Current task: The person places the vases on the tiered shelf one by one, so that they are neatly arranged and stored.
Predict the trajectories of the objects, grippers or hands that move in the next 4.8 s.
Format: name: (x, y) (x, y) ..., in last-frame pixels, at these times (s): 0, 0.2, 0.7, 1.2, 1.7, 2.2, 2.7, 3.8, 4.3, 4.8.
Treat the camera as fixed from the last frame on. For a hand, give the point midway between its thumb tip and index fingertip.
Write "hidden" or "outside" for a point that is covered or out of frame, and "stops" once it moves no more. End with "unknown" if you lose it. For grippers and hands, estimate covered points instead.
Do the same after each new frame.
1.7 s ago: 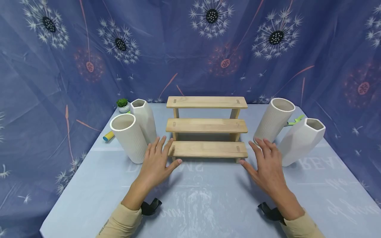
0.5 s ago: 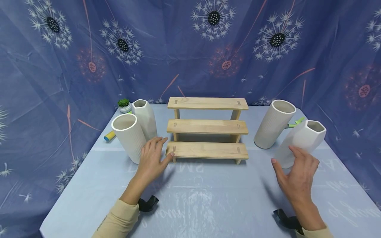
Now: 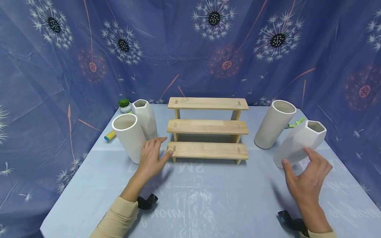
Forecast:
left hand: (169, 145) (169, 146) (169, 146) (170, 146) (172, 148) (174, 148) stops
right hand: (299, 155) (303, 154) (309, 155) (309, 148) (306, 147) (304, 148) (300, 152) (295, 154) stops

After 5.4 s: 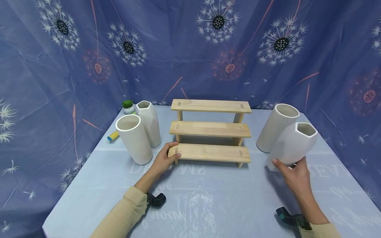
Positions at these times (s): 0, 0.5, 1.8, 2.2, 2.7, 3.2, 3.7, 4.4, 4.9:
white faceted vase: (293, 145) (284, 143) (256, 137) (248, 135) (241, 134) (238, 133) (237, 131) (233, 131) (232, 131)
right hand: (286, 157) (277, 154) (250, 147) (243, 146) (237, 145) (235, 142) (234, 141) (230, 141) unknown

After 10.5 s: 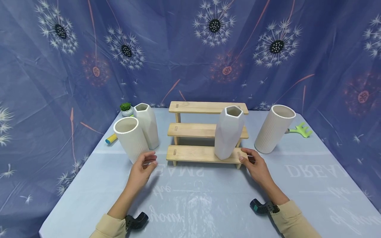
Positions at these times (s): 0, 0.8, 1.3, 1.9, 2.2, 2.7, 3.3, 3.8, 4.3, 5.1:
left hand: (155, 158) (139, 161) (130, 160) (127, 156) (128, 154) (130, 151) (133, 151) stops

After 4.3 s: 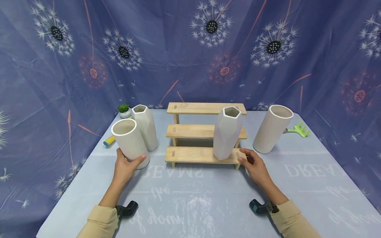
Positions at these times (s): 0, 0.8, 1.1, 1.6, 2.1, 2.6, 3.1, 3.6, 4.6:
white ribbed cylindrical vase: (131, 143) (129, 144) (132, 143) (143, 141) (155, 137) (162, 135) (166, 134) (169, 134) (178, 134)
left hand: (133, 151) (134, 152) (137, 152) (148, 150) (159, 147) (166, 143) (169, 142) (172, 143) (180, 143)

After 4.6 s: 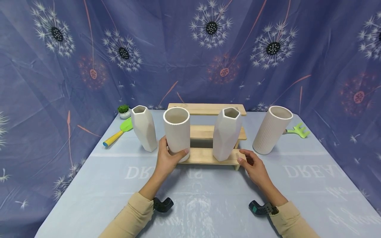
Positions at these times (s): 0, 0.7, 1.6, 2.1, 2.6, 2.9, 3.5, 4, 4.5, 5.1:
white ribbed cylindrical vase: (177, 134) (184, 134) (187, 134) (188, 134) (187, 134) (189, 134) stops
left hand: (179, 143) (186, 143) (188, 147) (186, 151) (186, 151) (188, 151) (190, 151) (183, 153) (173, 151) (157, 145)

